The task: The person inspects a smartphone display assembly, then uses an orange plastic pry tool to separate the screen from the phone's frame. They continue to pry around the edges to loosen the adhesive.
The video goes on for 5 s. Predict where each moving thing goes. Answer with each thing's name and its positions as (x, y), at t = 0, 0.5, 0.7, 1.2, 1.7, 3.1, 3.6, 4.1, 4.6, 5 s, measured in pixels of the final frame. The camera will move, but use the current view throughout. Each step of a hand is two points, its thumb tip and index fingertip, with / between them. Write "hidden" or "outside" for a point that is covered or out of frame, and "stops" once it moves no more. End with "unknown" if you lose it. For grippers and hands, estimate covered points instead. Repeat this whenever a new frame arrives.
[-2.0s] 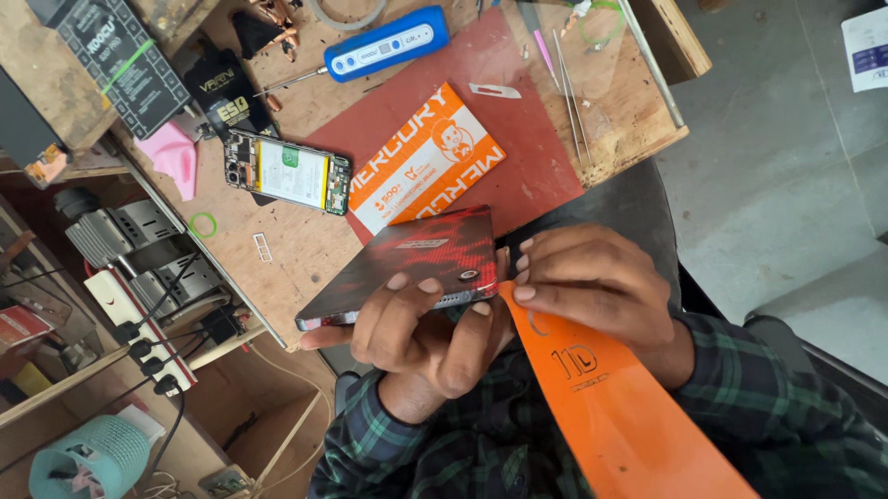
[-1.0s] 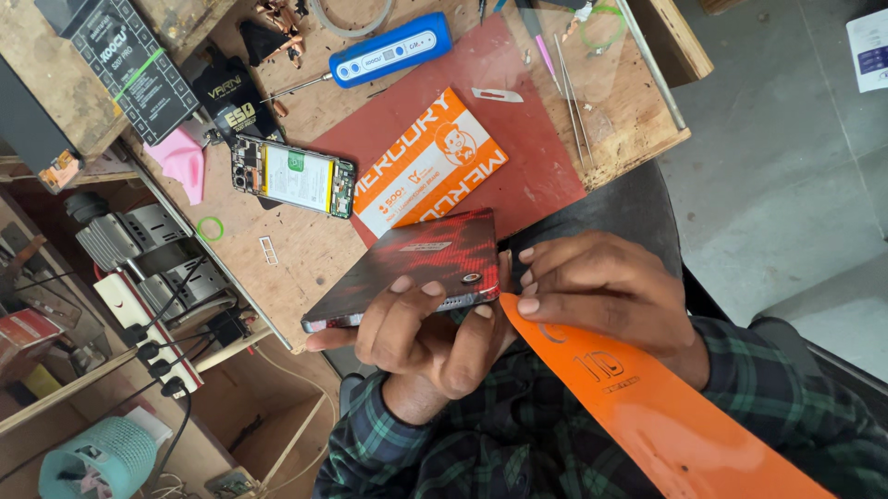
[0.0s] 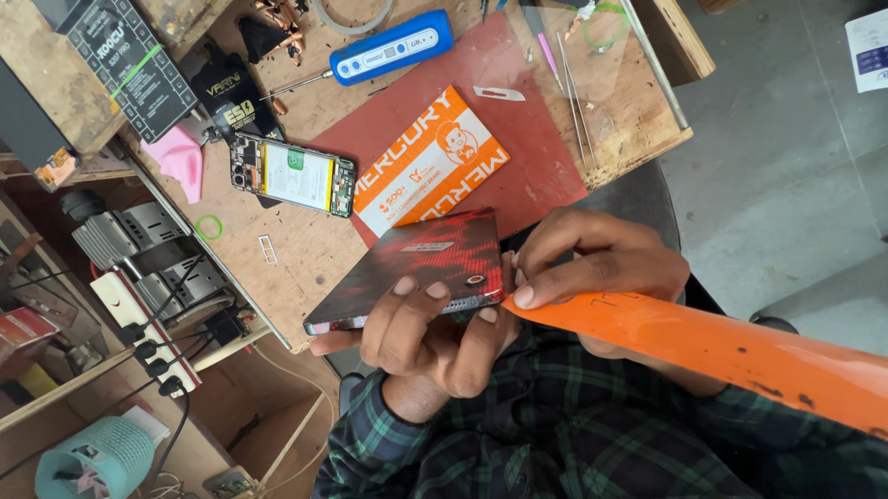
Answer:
orange plastic pry sheet: (708, 347) (697, 289) (695, 284) (655, 412) (614, 420) (710, 406) (716, 379) (714, 363) (622, 420) (594, 426)
left hand: (506, 275)/(490, 319) (499, 277)/(495, 317) (495, 268)/(498, 318) (496, 251)/(486, 312) (496, 252)/(489, 315) (505, 255)/(489, 311) (499, 293)/(498, 321) (501, 256)/(494, 310) stops
right hand: (552, 331)/(522, 296) (526, 293)/(524, 283) (525, 290)/(526, 278) (541, 328)/(551, 296) (529, 323)/(534, 304) (524, 319)/(523, 291) (530, 320)/(528, 297) (515, 309)/(524, 285) (533, 324)/(533, 310) (522, 327)/(524, 315)

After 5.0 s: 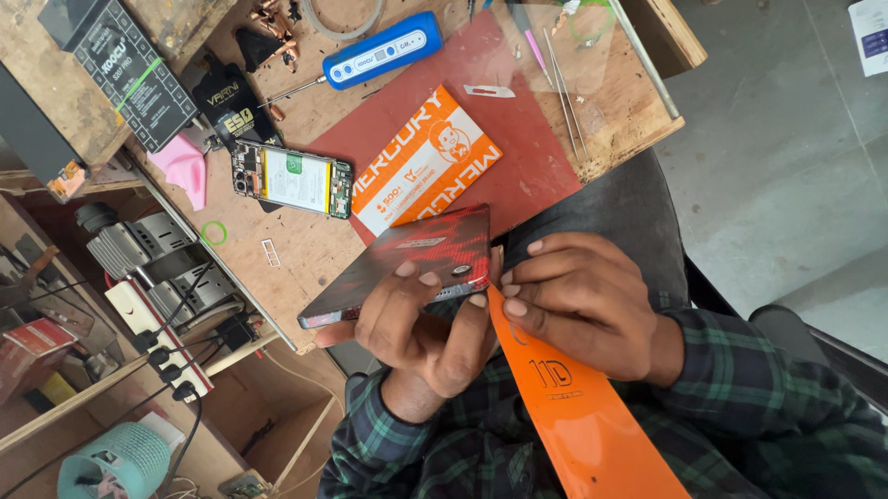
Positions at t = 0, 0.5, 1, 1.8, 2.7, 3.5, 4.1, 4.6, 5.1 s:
red and black patterned smartphone: (408, 265) (408, 263) (409, 267) (408, 272) (404, 269) (398, 268) (393, 272) stops
orange plastic pry sheet: (583, 413) (633, 415) (622, 407) (700, 346) (674, 395) (644, 265) (617, 384) (631, 381) (621, 374)
left hand: (490, 250)/(483, 300) (492, 253)/(478, 298) (495, 269)/(479, 302) (487, 278)/(485, 314) (493, 304)/(485, 311) (477, 281)/(455, 300) (448, 281)/(450, 301) (440, 296)/(448, 311) (456, 293)/(457, 310)
right hand: (512, 319)/(511, 306) (510, 313)/(509, 295) (512, 319)/(514, 294) (514, 307)/(514, 282) (519, 318)/(515, 294) (514, 272)/(515, 259) (501, 313)/(479, 278) (509, 307)/(482, 284) (502, 314)/(478, 288)

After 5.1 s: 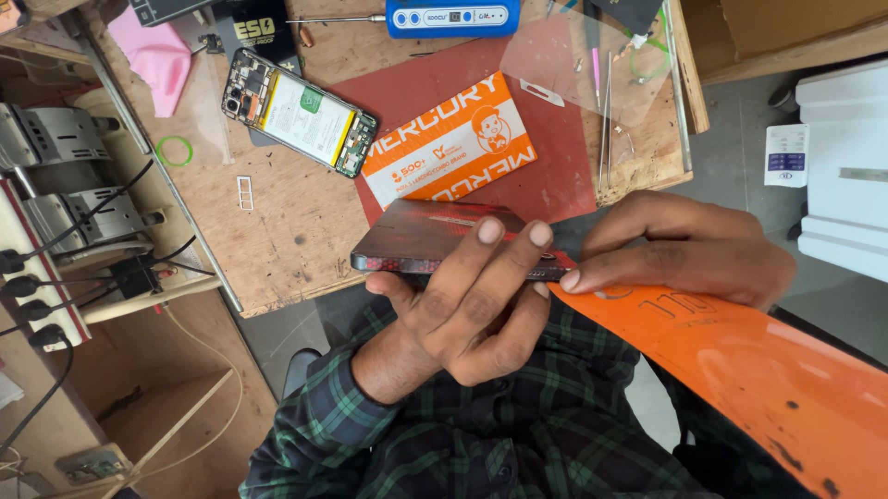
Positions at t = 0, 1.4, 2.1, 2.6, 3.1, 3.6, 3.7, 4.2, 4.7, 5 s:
orange plastic pry sheet: (749, 374) (653, 412) (733, 47) hidden hidden hidden hidden hidden hidden hidden
clear plastic film: (584, 69) (584, 69) (584, 69) (584, 69) (603, 55) (762, 97) (792, 134) (608, 414) (589, 380) (625, 345)
left hand: (534, 276)/(532, 293) (553, 287)/(535, 296) (545, 283)/(532, 299) (554, 275)/(531, 302) (547, 276)/(541, 298) (560, 277)/(538, 301) (556, 273)/(539, 299) (534, 263)/(536, 296) stops
right hand: (599, 303)/(575, 273) (587, 325)/(598, 300) (711, 64)/(752, 11) unknown

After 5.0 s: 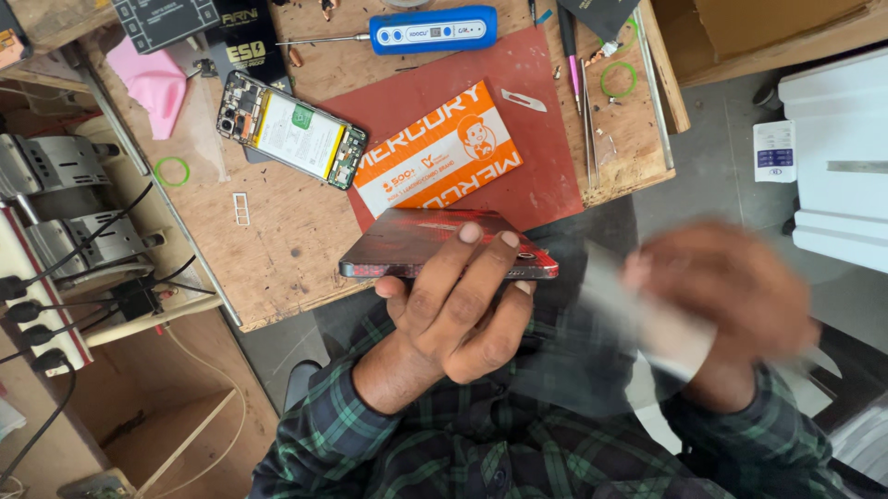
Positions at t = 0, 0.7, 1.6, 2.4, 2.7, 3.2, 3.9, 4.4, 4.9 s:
clear plastic film: (610, 340) (561, 165) (683, 134) (608, 365) (584, 380) (594, 378) (589, 396) (598, 398) (597, 394)
left hand: (515, 263)/(518, 292) (522, 267)/(518, 294) (525, 259)/(516, 301) (529, 273)/(522, 296) (536, 271)/(522, 295) (530, 280)/(519, 298) stops
right hand: (625, 289)/(630, 249) (606, 231)/(584, 194) (609, 192)/(611, 182) (580, 335)/(595, 316) (579, 336)/(582, 316) (592, 323)/(578, 307) (617, 375)/(576, 291) (597, 348)/(568, 291) (611, 333)/(589, 284)

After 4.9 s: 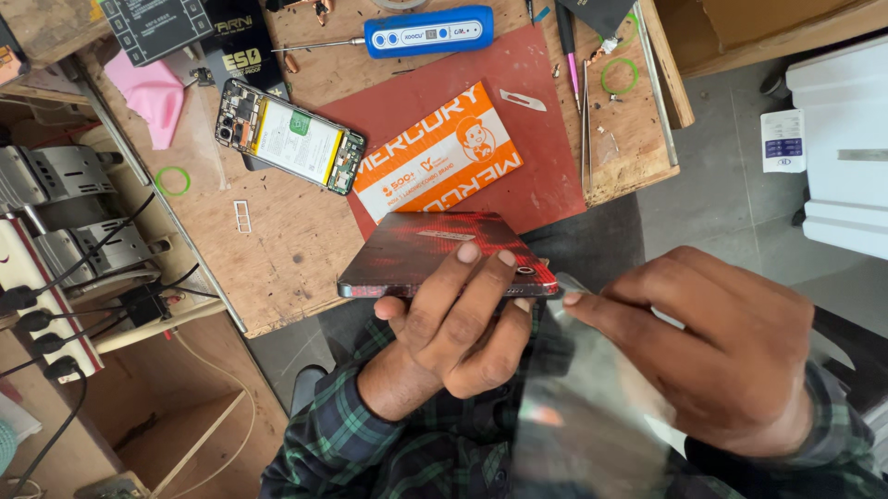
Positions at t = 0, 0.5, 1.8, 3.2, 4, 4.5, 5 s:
red and black patterned smartphone: (447, 258) (451, 254) (442, 255) (450, 254) (460, 245) (464, 228) (467, 210)
clear plastic film: (590, 409) (587, 413) (542, 421) (596, 414) (702, 344) (668, 326) (710, 369)
left hand: (525, 288)/(517, 306) (526, 272)/(521, 302) (510, 278)/(514, 305) (528, 279)/(522, 302) (541, 249)/(533, 284) (548, 225)/(532, 246) (555, 213)/(539, 224)
right hand: (610, 337)/(586, 289) (576, 323)/(606, 317) (598, 335)/(574, 295) (589, 322)/(576, 281) (596, 263)/(594, 245) (605, 230)/(626, 214) (604, 214)/(625, 199)

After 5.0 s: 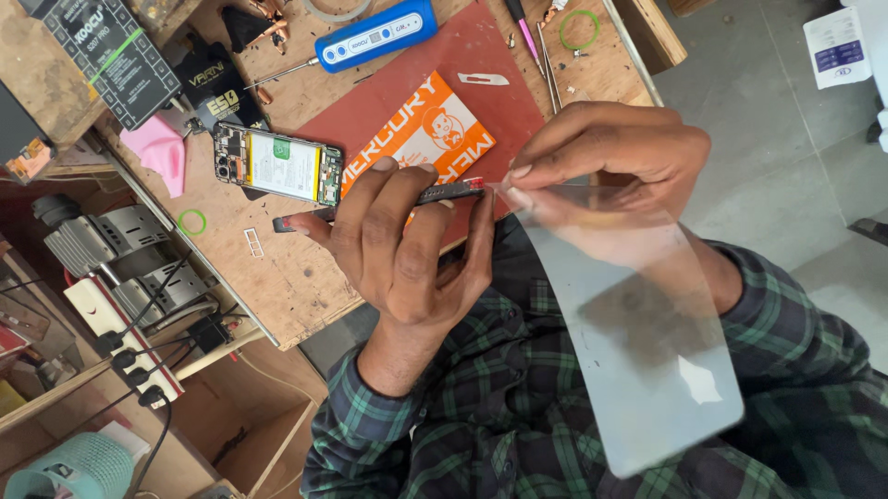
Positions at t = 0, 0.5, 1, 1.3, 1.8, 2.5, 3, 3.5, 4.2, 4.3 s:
red and black patterned smartphone: (380, 205) (375, 200) (371, 197) (366, 193) (365, 195) (373, 211) (368, 230) (370, 231) (372, 242) (373, 244)
clear plastic film: (638, 330) (584, 295) (610, 297) (622, 270) (572, 255) (624, 168) (566, 274) (555, 287) (646, 330) (645, 328)
left hand: (481, 191)/(444, 208) (480, 188)/(440, 202) (443, 246)/(437, 187) (437, 243)/(427, 176) (437, 239)/(426, 175) (436, 249)/(426, 192) (434, 264)/(426, 217) (433, 266)/(429, 223) (435, 276)/(446, 244) (443, 279)/(450, 245)
right hand: (517, 185)/(526, 167) (501, 201)/(509, 170) (481, 191)/(493, 177) (476, 188)/(483, 179) (477, 185)/(491, 189) (544, 167)/(547, 150) (505, 204)/(537, 181) (489, 204)/(501, 178) (479, 231)/(480, 229) (482, 225)/(481, 231)

